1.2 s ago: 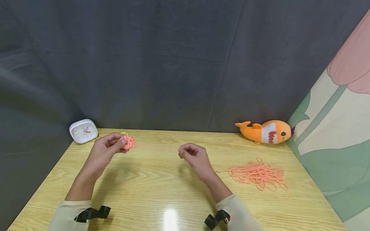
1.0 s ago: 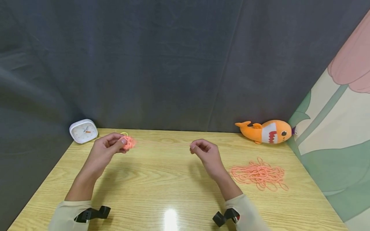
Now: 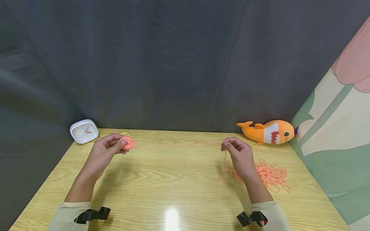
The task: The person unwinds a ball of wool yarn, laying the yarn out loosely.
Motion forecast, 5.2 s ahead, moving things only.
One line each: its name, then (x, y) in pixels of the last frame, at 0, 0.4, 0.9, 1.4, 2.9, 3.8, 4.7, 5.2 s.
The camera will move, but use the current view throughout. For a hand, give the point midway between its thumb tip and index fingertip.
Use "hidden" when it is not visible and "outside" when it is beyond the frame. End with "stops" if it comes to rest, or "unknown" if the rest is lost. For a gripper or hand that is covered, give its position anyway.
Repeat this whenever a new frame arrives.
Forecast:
right hand: (227, 143) (244, 138) (263, 134) (282, 133) (312, 141) (229, 135) (170, 148) (156, 155)

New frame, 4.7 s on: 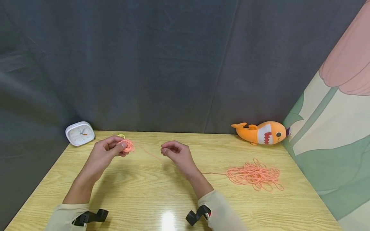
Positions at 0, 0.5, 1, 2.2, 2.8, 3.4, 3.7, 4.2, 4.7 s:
right hand: (167, 149) (153, 156) (160, 155) (198, 144) (212, 144) (233, 142) (244, 139) (264, 137) (276, 136)

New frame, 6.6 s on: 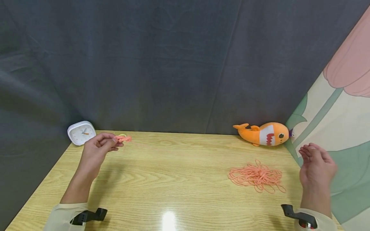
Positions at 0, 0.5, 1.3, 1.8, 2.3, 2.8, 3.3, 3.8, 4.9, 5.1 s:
orange wool yarn: (123, 139) (124, 139) (125, 138) (126, 139) (126, 138) (125, 141) (125, 139) (127, 144) (123, 146) (121, 150)
left hand: (122, 139) (124, 139) (124, 139) (125, 139) (124, 139) (123, 138) (124, 139) (126, 142) stops
right hand: (314, 143) (281, 137) (193, 144) (161, 150) (150, 155) (168, 151) (197, 143) (213, 141) (256, 137) (263, 137)

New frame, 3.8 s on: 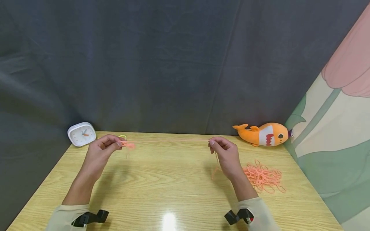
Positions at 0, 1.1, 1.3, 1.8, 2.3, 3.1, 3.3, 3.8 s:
orange wool yarn: (127, 145) (123, 147) (121, 151) (126, 150) (131, 150) (125, 159) (126, 159) (129, 159)
left hand: (126, 143) (129, 143) (128, 143) (129, 144) (131, 146) (134, 150) (134, 150) (137, 150)
right hand: (213, 142) (255, 137) (263, 137) (288, 137) (307, 143) (303, 145) (292, 147) (277, 144)

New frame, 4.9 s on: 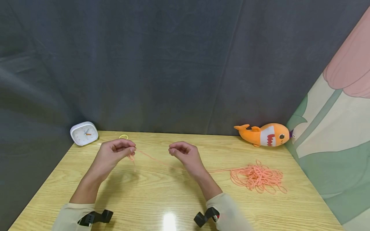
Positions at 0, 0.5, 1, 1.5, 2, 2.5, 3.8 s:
orange wool yarn: (132, 157) (133, 156) (132, 156) (188, 145) (201, 145) (255, 175) (255, 177)
left hand: (139, 148) (140, 147) (139, 150) (144, 156) stops
right hand: (175, 149) (154, 158) (174, 150) (192, 145) (204, 143) (220, 140) (282, 158)

